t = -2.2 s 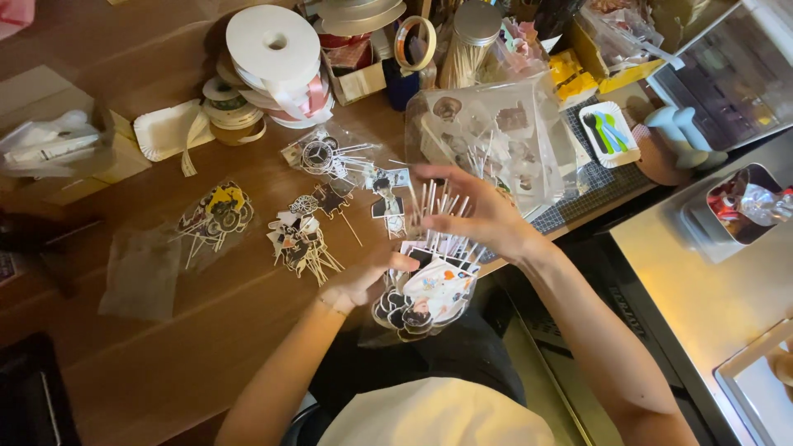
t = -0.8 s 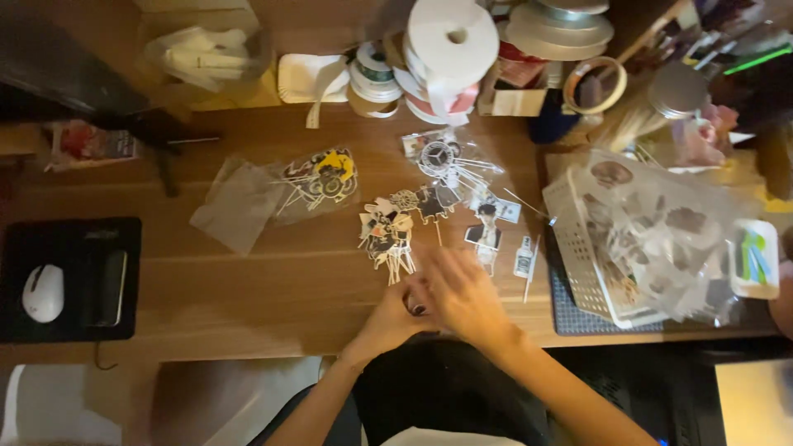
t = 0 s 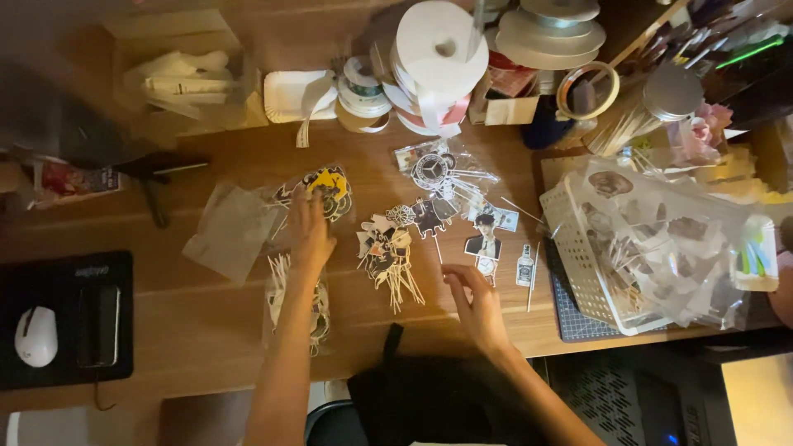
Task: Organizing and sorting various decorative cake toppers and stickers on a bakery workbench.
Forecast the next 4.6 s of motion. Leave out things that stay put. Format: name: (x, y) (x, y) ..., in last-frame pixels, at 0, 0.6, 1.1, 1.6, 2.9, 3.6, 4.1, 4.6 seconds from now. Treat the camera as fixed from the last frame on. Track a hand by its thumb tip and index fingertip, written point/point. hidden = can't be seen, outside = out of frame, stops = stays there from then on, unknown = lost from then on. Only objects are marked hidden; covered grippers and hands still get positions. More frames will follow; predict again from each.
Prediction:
bunch of motorcycle and castle cake toppers: (322, 195) (456, 289) (532, 428) (609, 414) (512, 313) (494, 280) (556, 285) (553, 272)
clear plastic topper bag: (304, 204) (445, 270) (541, 404) (637, 361) (563, 342) (540, 310) (580, 286) (564, 250)
empty translucent plastic bag: (229, 232) (391, 191) (704, 200) (649, 238) stops
left hand: (335, 233)/(315, 185) (429, 302)/(447, 299) (476, 428)/(486, 426) (546, 416)/(568, 410) (472, 299)/(467, 271) (438, 247)/(441, 238) (474, 231)/(503, 207) (500, 237)/(529, 221)
right hand: (452, 277)/(447, 265) (504, 252)/(480, 241) (761, 274)/(728, 250) (723, 262)/outside (607, 359)/(593, 327) (574, 342)/(609, 299) (616, 354)/(595, 286) (557, 302)/(539, 257)

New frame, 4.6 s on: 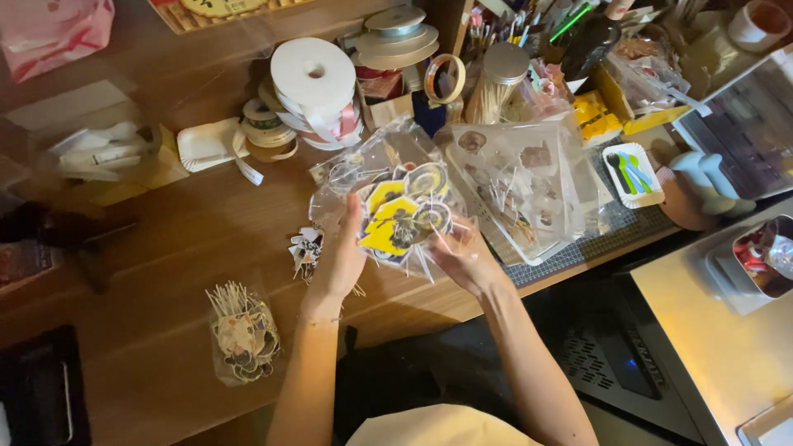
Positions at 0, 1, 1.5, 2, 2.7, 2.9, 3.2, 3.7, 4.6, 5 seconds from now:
bunch of motorcycle and castle cake toppers: (401, 216) (439, 212) (415, 225) (438, 228) (282, 208) (277, 226) (362, 237) (423, 233) (409, 234) (384, 226)
clear plastic topper bag: (372, 186) (233, 219) (257, 207) stops
yellow motorcycle cake topper: (403, 229) (436, 217) (420, 244) (462, 263) (459, 262) (442, 265) (436, 250) stops
white and black motorcycle cake topper: hidden hidden hidden hidden (315, 229) (312, 247) (388, 265) (448, 279) (450, 264) (470, 258)
dark purple cake topper with money fan: hidden hidden hidden hidden hidden hidden hidden (395, 214) (377, 217) (350, 215)
left hand: (346, 198)/(382, 183) (210, 224)/(204, 222) (410, 248)/(423, 233) (445, 253)/(445, 235) (285, 217)/(295, 201) (282, 241)/(288, 228) (358, 249)/(372, 243) (414, 246)/(424, 242) (414, 255)/(411, 242) (393, 244)/(398, 240)
right hand: (435, 246)/(421, 217) (457, 229)/(448, 219) (444, 250)/(432, 240) (483, 274)/(488, 265) (482, 272)/(480, 276) (459, 274)/(459, 273) (469, 259)/(466, 255) (466, 265)/(468, 258) (460, 270)/(461, 260) (487, 261)/(483, 253)

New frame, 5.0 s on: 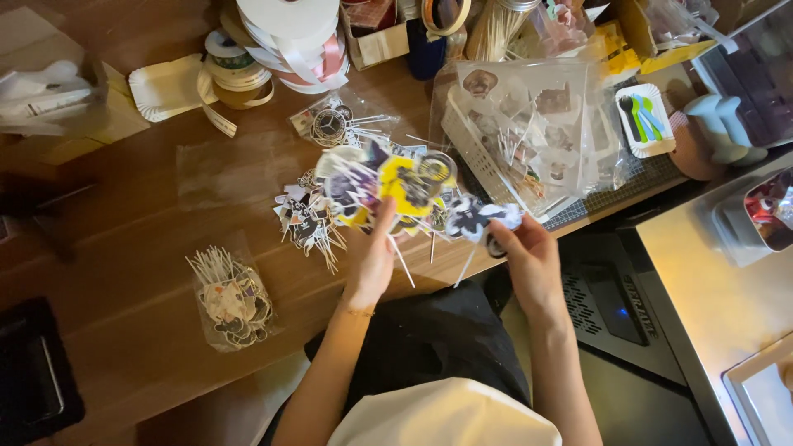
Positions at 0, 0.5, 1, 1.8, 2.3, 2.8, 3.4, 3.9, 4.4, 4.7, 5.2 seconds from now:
bunch of motorcycle and castle cake toppers: (384, 188) (306, 179) (420, 211) (413, 208) (410, 206) (440, 210) (356, 198) (390, 206) (347, 196) (400, 206) (433, 216)
white and black motorcycle cake topper: (481, 223) (445, 223) hidden hidden (444, 226) stops
dark purple cake topper with money fan: (347, 176) (266, 173) (402, 179) (398, 180) (414, 189) (442, 195) (420, 202) stops
left hand: (395, 209)/(400, 203) (319, 193)/(310, 173) (433, 238)/(426, 213) (412, 227)/(413, 234) (419, 226)/(419, 212) (432, 230)/(434, 216) (364, 204)/(362, 201) (410, 221)/(407, 197) (364, 202)/(365, 186) (422, 221)/(416, 197) (421, 219)/(431, 221)
right hand: (496, 225)/(492, 216) (461, 230)/(466, 225) (460, 243)/(464, 226) (478, 237)/(487, 224) (521, 216)/(505, 205) (501, 207)/(500, 201) (499, 225)/(495, 226) (498, 213)/(496, 208) (544, 212)/(532, 204) (530, 212)/(515, 201) (510, 218)/(493, 208)

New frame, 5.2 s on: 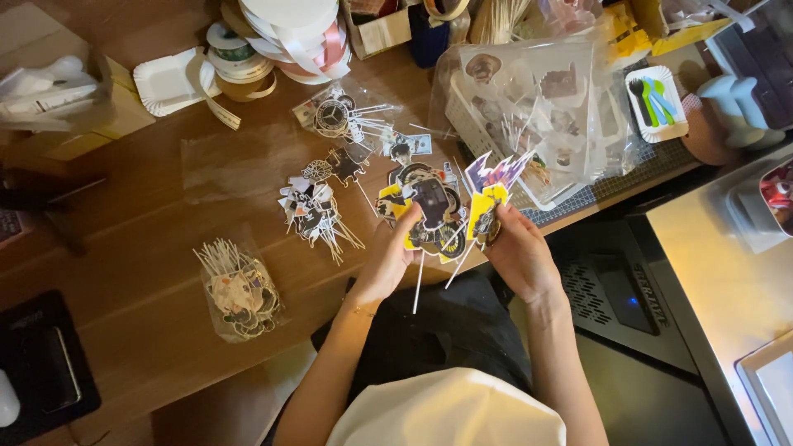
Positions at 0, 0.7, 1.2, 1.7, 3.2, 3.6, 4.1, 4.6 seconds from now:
bag of white cartoon cake toppers: (238, 291) (238, 291) (238, 291) (238, 291) (238, 291) (238, 291) (217, 286) (227, 276)
bunch of motorcycle and castle cake toppers: (428, 208) (433, 208) (400, 195) (475, 207) (474, 218) (412, 242) (294, 249) (276, 258)
left hand: (415, 211)/(426, 212) (418, 220)/(416, 222) (405, 206)/(408, 187) (391, 206)/(420, 200) (376, 227)/(390, 221) (395, 275)/(390, 267) (248, 287)/(186, 288) (261, 279)/(203, 289)
right hand: (505, 208)/(488, 198) (499, 217)/(491, 210) (520, 215)/(511, 204) (499, 219)/(495, 208) (491, 225)/(483, 215) (428, 238)/(415, 232) (293, 243)/(307, 229) (309, 230)/(325, 208)

